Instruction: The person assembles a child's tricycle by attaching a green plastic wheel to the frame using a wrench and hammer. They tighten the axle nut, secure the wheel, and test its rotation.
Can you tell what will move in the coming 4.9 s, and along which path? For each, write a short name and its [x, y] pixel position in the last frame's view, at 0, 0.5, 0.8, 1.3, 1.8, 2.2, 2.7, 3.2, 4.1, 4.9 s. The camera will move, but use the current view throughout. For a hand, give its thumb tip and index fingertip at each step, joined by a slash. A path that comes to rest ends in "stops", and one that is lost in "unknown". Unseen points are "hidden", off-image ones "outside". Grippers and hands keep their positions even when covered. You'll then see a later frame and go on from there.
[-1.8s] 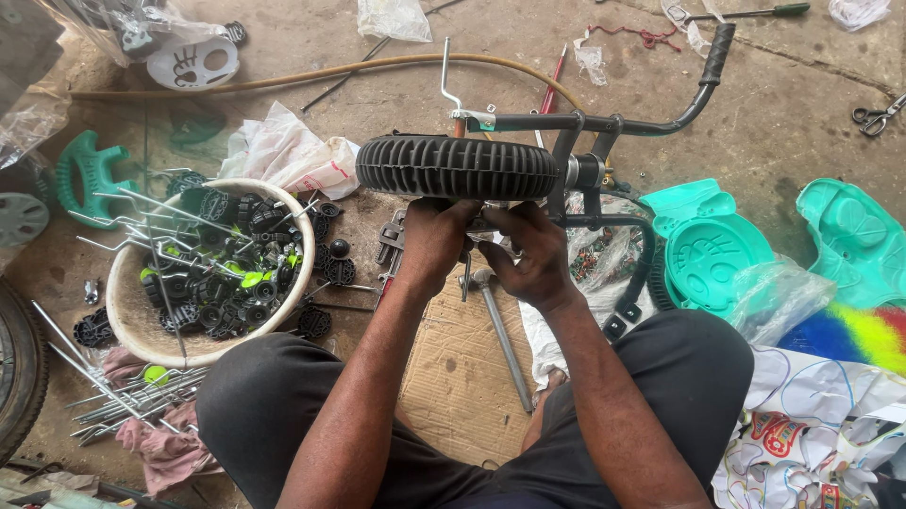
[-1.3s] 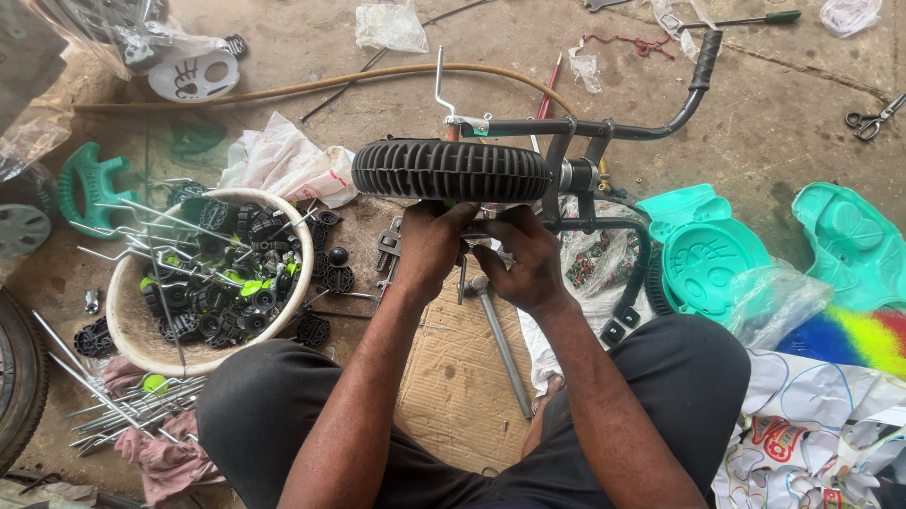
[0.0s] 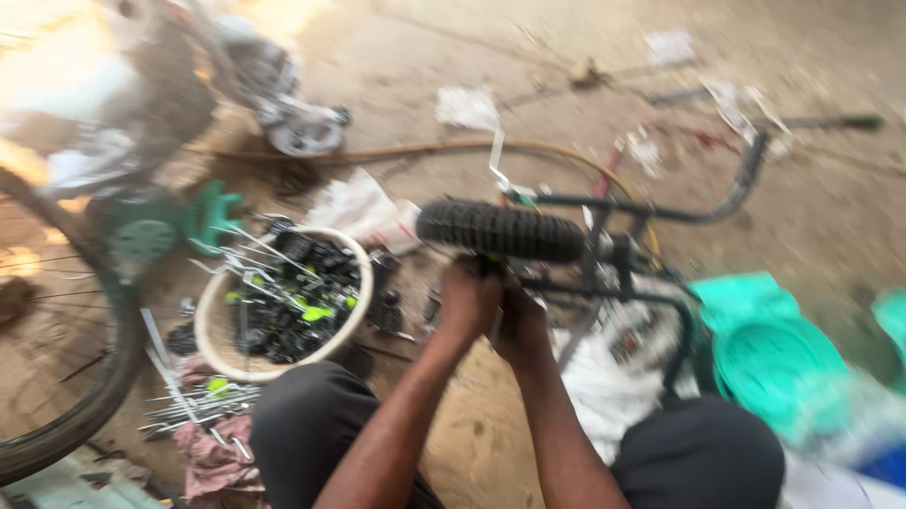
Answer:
black tricycle frame with green wheel: [559, 242] [556, 250] [558, 251] [561, 256] [557, 261] [560, 260] [561, 267] [568, 268] [539, 235] [483, 242]
left hand: [493, 275]/[495, 270] [487, 274]/[490, 273] [492, 276]/[493, 271] [490, 284]/[493, 275] [491, 283]/[491, 281] [492, 282]/[490, 276] [497, 288]/[495, 292] [497, 290]/[494, 289] [481, 253]/[483, 262] [483, 282]/[488, 265]
right hand: [513, 286]/[498, 277] [512, 281]/[496, 275] [518, 286]/[500, 279] [517, 281]/[496, 276] [512, 289]/[496, 283] [514, 280]/[489, 276] [515, 282]/[496, 289] [526, 283]/[501, 284] [548, 302]/[564, 287] [509, 381]/[515, 366]

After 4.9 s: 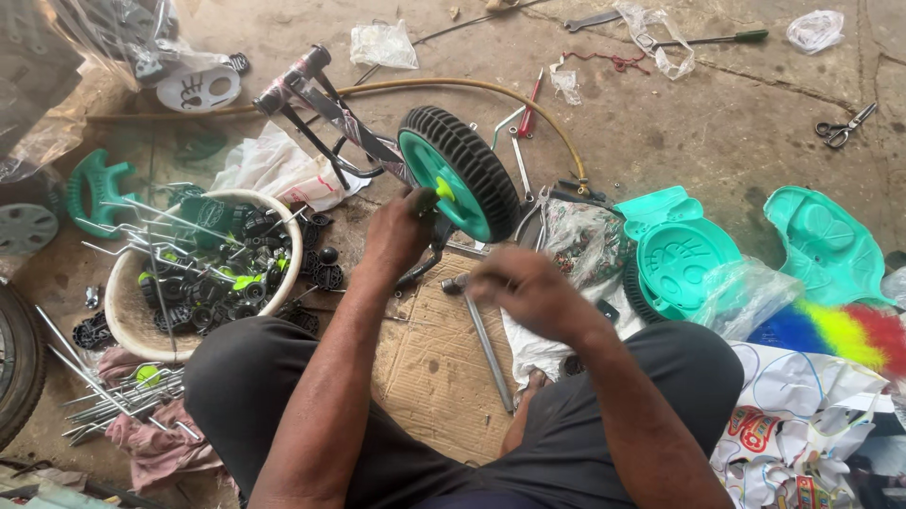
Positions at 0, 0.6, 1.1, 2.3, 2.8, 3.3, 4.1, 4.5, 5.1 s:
black tricycle frame with green wheel: [429, 173] [437, 167] [454, 171] [454, 156] [457, 165] [455, 168] [405, 196] [406, 192] [412, 182]
left hand: [434, 213]/[437, 196] [429, 234]/[409, 171] [425, 232]/[418, 245] [425, 195]/[415, 205] [436, 212]/[429, 219] [438, 223]/[434, 202] [401, 214]/[386, 204] [397, 206]/[387, 206] [377, 210]/[375, 182]
right hand: [474, 297]/[477, 284] [506, 289]/[507, 282] [540, 179]/[534, 164] [516, 192]/[521, 191] [521, 181]/[517, 171] [500, 186]/[499, 166] [460, 223]/[455, 210] [488, 319]/[491, 313] [488, 324]/[492, 312]

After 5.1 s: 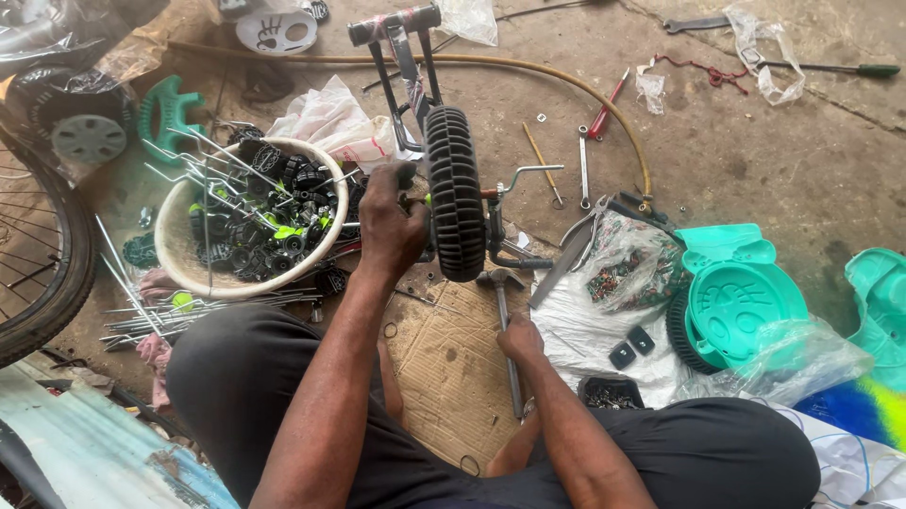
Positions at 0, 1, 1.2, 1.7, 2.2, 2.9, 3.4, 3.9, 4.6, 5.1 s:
black tricycle frame with green wheel: [450, 181] [457, 189] [485, 191] [533, 187] [525, 178] [454, 143] [441, 138] [462, 150] [513, 209] [477, 198]
metal claw hammer: [508, 339] [503, 350] [503, 350] [503, 350] [503, 350] [504, 349] [504, 351] [540, 314] [636, 258] [631, 228]
left hand: [407, 203]/[410, 173] [440, 234]/[435, 210] [468, 233]/[474, 202] [484, 246]/[481, 205] [488, 234]/[476, 229] [431, 173]/[420, 194] [423, 174]/[412, 200] [427, 187]/[413, 200] [462, 153]/[430, 158] [436, 151]/[432, 146]
right hand: [504, 332]/[512, 320] [506, 211]/[494, 207] [558, 199]/[549, 179] [609, 202]/[596, 185] [574, 206]/[575, 191] [498, 337]/[514, 333] [487, 344]/[504, 335] [528, 323]/[532, 322] [618, 272]/[628, 270] [637, 248]/[630, 241]

